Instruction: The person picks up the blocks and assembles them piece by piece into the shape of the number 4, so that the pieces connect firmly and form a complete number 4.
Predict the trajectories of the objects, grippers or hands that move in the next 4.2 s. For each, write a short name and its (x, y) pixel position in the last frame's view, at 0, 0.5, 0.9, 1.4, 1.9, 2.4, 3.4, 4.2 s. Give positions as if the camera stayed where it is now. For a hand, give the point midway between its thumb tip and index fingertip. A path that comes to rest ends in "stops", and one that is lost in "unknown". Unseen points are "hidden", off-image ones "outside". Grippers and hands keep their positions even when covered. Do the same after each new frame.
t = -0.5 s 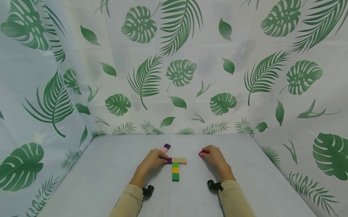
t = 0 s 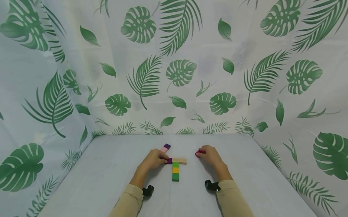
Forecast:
magenta block piece: (199, 153) (198, 153) (197, 153) (196, 153) (192, 153) (188, 153) (182, 153) (180, 154)
right hand: (204, 152) (203, 151) (203, 151) (202, 152) (197, 152) (193, 151) (187, 151) (186, 152)

